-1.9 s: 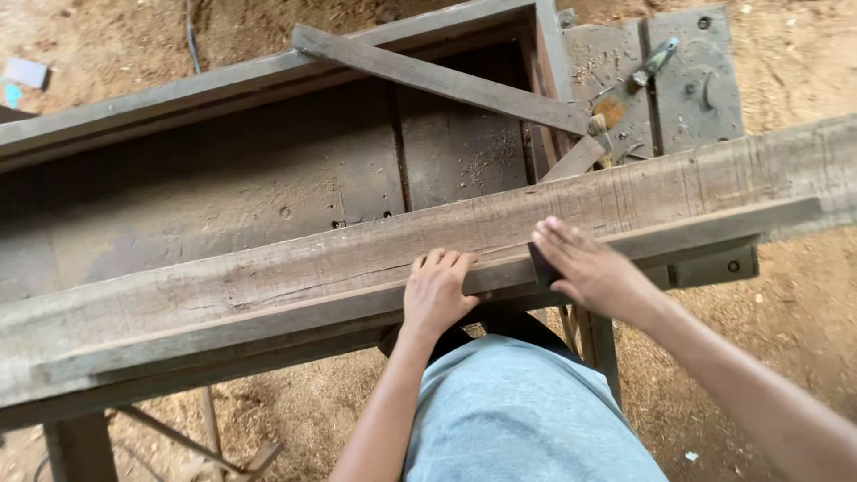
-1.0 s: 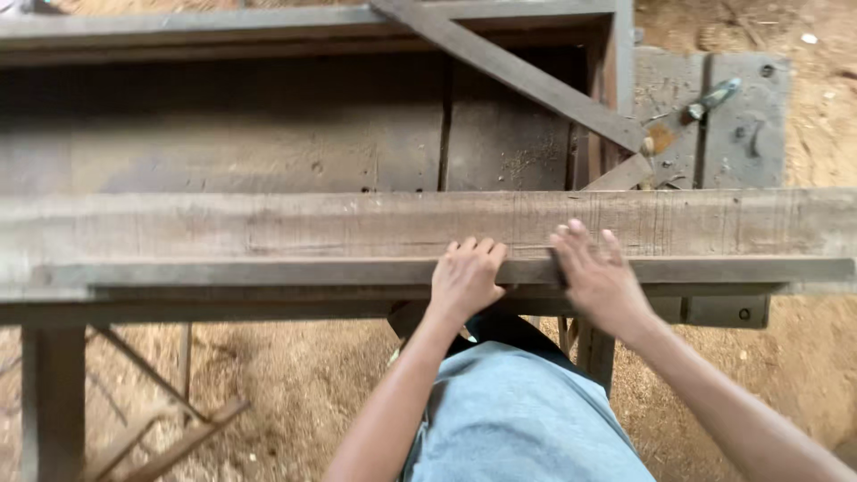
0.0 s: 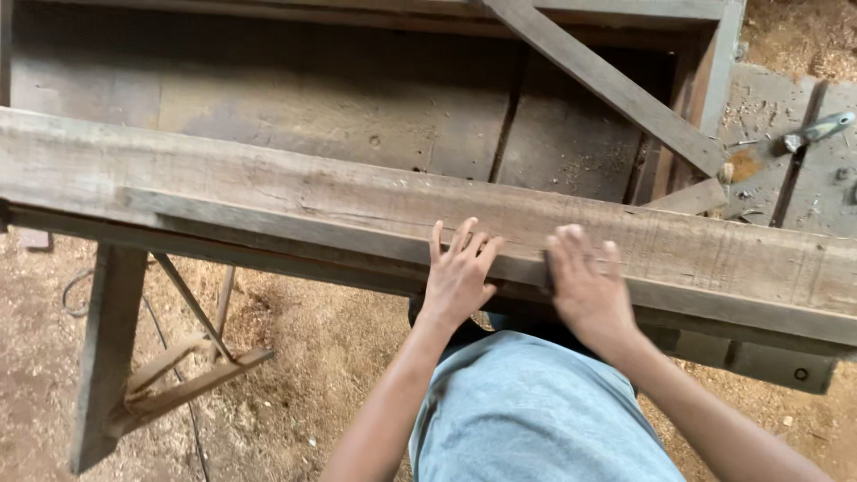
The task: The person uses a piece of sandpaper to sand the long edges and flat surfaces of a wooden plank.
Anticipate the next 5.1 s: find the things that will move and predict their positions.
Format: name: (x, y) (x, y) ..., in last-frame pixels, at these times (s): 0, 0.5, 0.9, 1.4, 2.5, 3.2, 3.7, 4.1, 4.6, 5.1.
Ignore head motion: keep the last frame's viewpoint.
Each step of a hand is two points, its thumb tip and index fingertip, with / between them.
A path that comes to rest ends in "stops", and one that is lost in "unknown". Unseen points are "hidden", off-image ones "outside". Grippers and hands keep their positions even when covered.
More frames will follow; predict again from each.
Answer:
narrow reddish wooden plank: (495, 264) (491, 266) (496, 271) (506, 272) (461, 269) (410, 254) (318, 234) (345, 232) (365, 232) (374, 220)
dark piece of sandpaper: (550, 272) (497, 268) (504, 267) (436, 249) (381, 245) (314, 231) (241, 215) (243, 208) (248, 203) (238, 194)
left hand: (490, 286)/(500, 240) (466, 272)/(480, 239) (433, 279)/(451, 232) (388, 264)/(395, 208) (331, 262)/(334, 206) (255, 255)/(236, 193) (194, 237)/(198, 184) (211, 239)/(212, 187) (217, 234)/(222, 203) (219, 216)/(226, 188)
right hand: (558, 287)/(554, 235) (517, 283)/(505, 230) (498, 283)/(491, 223) (454, 265)/(448, 219) (379, 265)/(374, 213) (310, 253)/(311, 203) (229, 230)/(246, 183) (231, 210)/(247, 177) (195, 230)/(227, 191) (214, 213)/(250, 180)

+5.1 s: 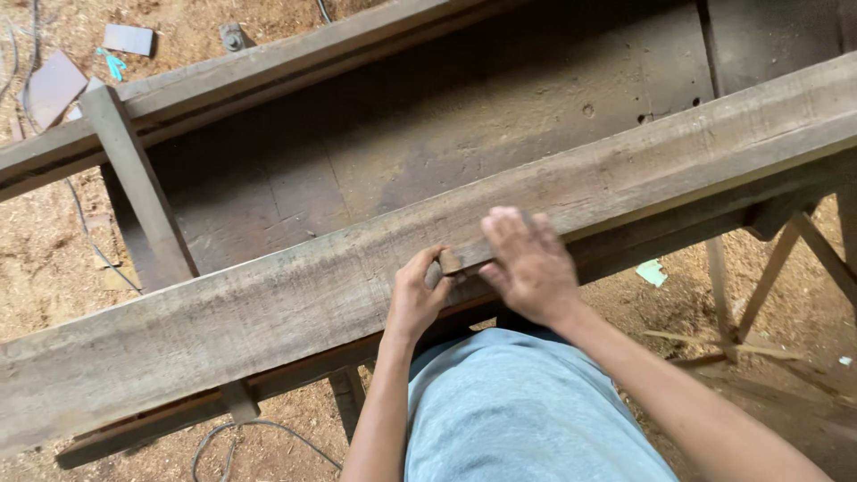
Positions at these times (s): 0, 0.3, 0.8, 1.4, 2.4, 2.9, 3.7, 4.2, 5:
narrow reddish wooden plank: (757, 158) (806, 134) (844, 126) (794, 145) (686, 179) (639, 190) (567, 218) (564, 227) (521, 245)
dark piece of sandpaper: (511, 230) (508, 226) (559, 192) (471, 228) (426, 254) (448, 257) (474, 247) (484, 259) (511, 250)
left hand: (451, 275)/(442, 243) (480, 288)/(477, 216) (486, 257)/(476, 194) (433, 283)/(428, 231) (391, 309)/(370, 257) (441, 306)/(417, 234) (469, 301)/(429, 230) (432, 304)/(396, 250) (426, 307)/(399, 242)
right hand: (485, 266)/(491, 215) (502, 224)/(513, 176) (503, 210)/(522, 161) (441, 287)/(443, 239) (412, 308)/(397, 255) (435, 307)/(423, 230) (477, 280)/(438, 233) (473, 293)/(451, 240) (477, 287)/(470, 226)

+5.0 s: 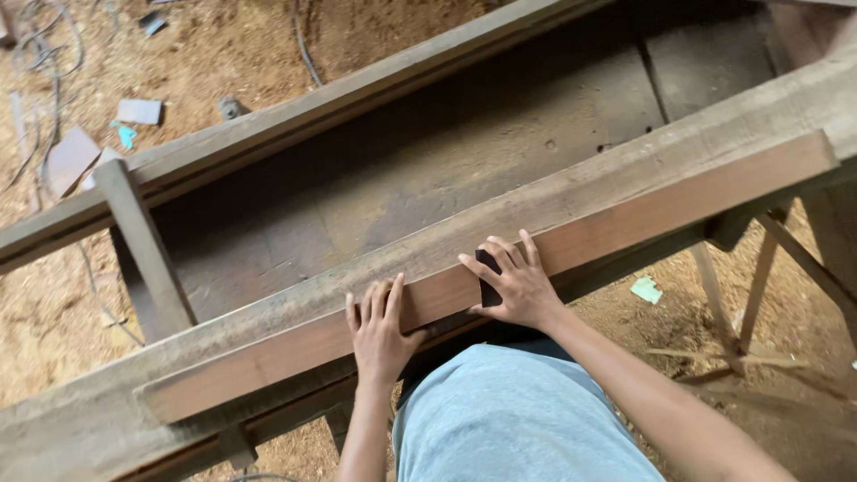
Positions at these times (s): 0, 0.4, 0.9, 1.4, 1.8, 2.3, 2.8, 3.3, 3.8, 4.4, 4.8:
narrow reddish wooden plank: (502, 272) (481, 277) (487, 271) (504, 273) (491, 276) (490, 277) (547, 242) (537, 242) (551, 219) (542, 209) (549, 205)
dark piece of sandpaper: (491, 277) (492, 273) (582, 240) (590, 237) (614, 228) (663, 203) (680, 176) (709, 169) (725, 148) (725, 137) (721, 128)
left hand: (421, 338)/(390, 278) (423, 328)/(397, 276) (523, 307)/(495, 232) (565, 265)/(547, 220) (559, 271)/(552, 220) (553, 281)/(541, 225) (625, 242)/(596, 187) (648, 214)/(645, 165) (691, 199)/(641, 157) (669, 181)/(658, 152) (667, 181)/(659, 148)
right hand: (465, 315)/(451, 258) (463, 311)/(450, 251) (545, 276)/(549, 212) (583, 273)/(565, 218) (603, 264)/(590, 208) (650, 242)/(636, 182) (675, 212)/(657, 162) (700, 207)/(680, 158) (718, 185)/(695, 139) (716, 170)/(694, 113) (707, 161)/(700, 106)

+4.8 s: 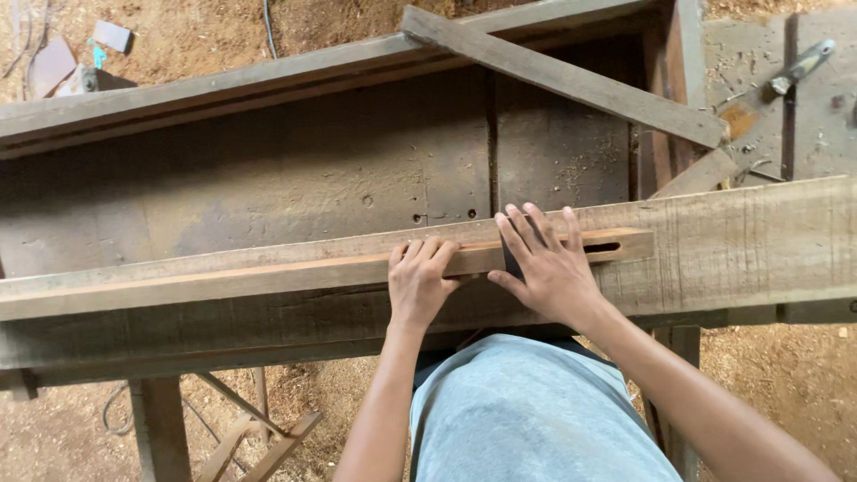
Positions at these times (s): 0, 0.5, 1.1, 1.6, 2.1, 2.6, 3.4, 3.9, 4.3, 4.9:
narrow reddish wooden plank: (288, 277) (291, 277) (288, 278) (291, 278) (291, 287) (293, 291) (282, 304) (279, 306) (275, 306) (291, 303)
dark piece of sandpaper: (517, 248) (533, 243) (519, 254) (538, 249) (539, 272) (549, 287) (555, 287) (553, 271) (575, 269) (584, 272)
left hand: (462, 279)/(455, 246) (464, 278)/(454, 245) (466, 277)/(453, 247) (458, 281)/(463, 245) (453, 294)/(463, 255) (452, 294)/(452, 249) (477, 321)/(461, 259) (482, 320)/(461, 257) (495, 313)/(479, 252) (494, 313)/(482, 254)
right hand: (491, 276)/(504, 217) (502, 281)/(506, 226) (504, 278)/(509, 229) (531, 272)/(534, 229) (527, 288)/(533, 247) (536, 295)/(541, 262) (548, 316)/(553, 297) (540, 293)/(545, 285) (536, 319)/(559, 267) (538, 303)/(567, 250)

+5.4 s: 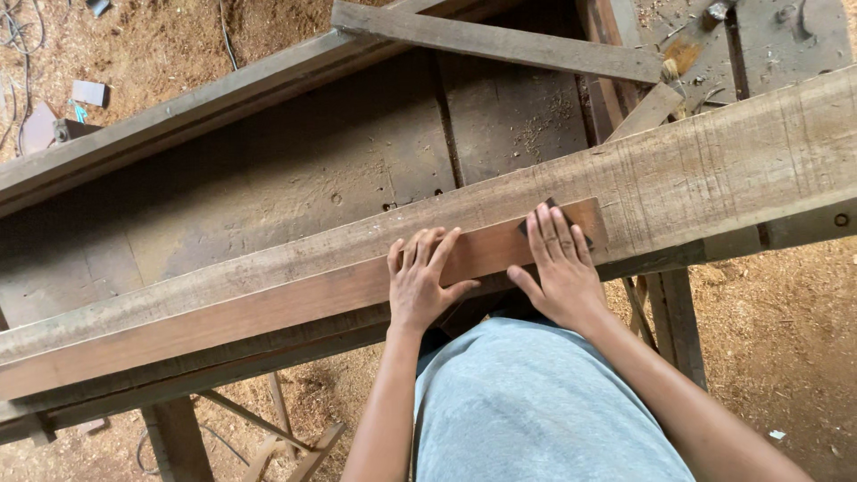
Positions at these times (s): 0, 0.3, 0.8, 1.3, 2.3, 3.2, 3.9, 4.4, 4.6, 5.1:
narrow reddish wooden plank: (268, 308) (262, 311) (257, 309) (238, 316) (265, 309) (255, 313) stops
dark piece of sandpaper: (552, 226) (549, 233) (548, 229) (545, 215) (495, 236) (486, 232) (471, 248) (470, 247) (469, 246) (475, 250)
left hand: (478, 288)/(454, 229) (507, 278)/(494, 216) (493, 280)/(490, 232) (475, 291)/(481, 240) (454, 303)/(462, 248) (441, 289)/(454, 247) (438, 292)/(453, 247) unknown
right hand: (510, 266)/(536, 205) (514, 271)/(533, 211) (511, 264)/(539, 204) (503, 240)/(547, 195) (457, 269)/(486, 215) (454, 261)/(487, 206) (449, 267)/(474, 214) (452, 264)/(474, 214) (452, 264)/(472, 213) (457, 258)/(471, 234)

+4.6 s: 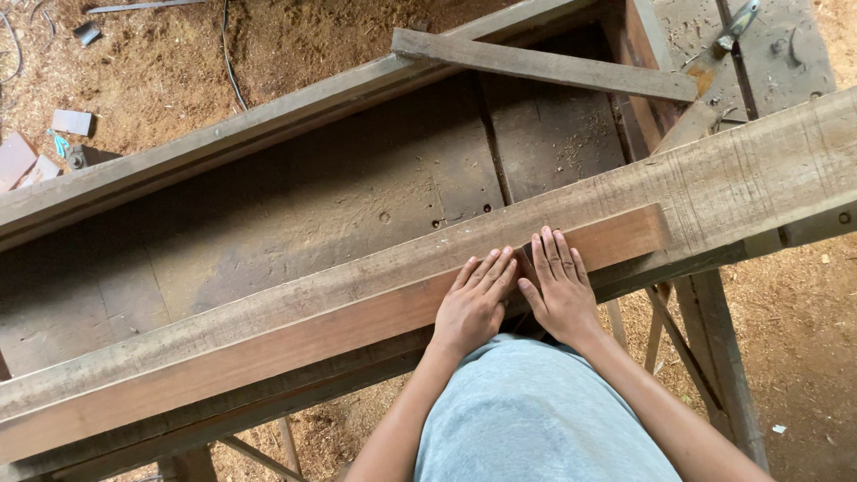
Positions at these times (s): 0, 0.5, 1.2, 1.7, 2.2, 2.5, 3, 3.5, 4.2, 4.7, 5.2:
narrow reddish wooden plank: (315, 339) (315, 337) (355, 327) (353, 327) (338, 333) (334, 334) (334, 334) (333, 333) (330, 333) (341, 328) (362, 323)
dark piece of sandpaper: (532, 257) (544, 259) (538, 251) (496, 265) (505, 256) (497, 255) (522, 247) (505, 256) (497, 257) (441, 279) (442, 289)
left hand: (498, 302)/(513, 259) (501, 301)/(513, 259) (488, 311)/(483, 280) (478, 308)/(475, 284) (466, 304)/(471, 285) (456, 297)/(458, 285) (454, 294)/(454, 288) (449, 299)/(450, 290) (440, 299)/(441, 292) (410, 300)/(407, 292) (388, 320)/(386, 306)
right hand: (516, 275)/(532, 225) (525, 268)/(539, 244) (518, 266)/(517, 253) (494, 280)/(488, 270) (490, 259)/(490, 254) (486, 264)/(485, 256) (507, 262)/(508, 256) (489, 260)/(494, 255) (476, 260)/(479, 258) (435, 296)/(430, 289) (442, 325)/(436, 306)

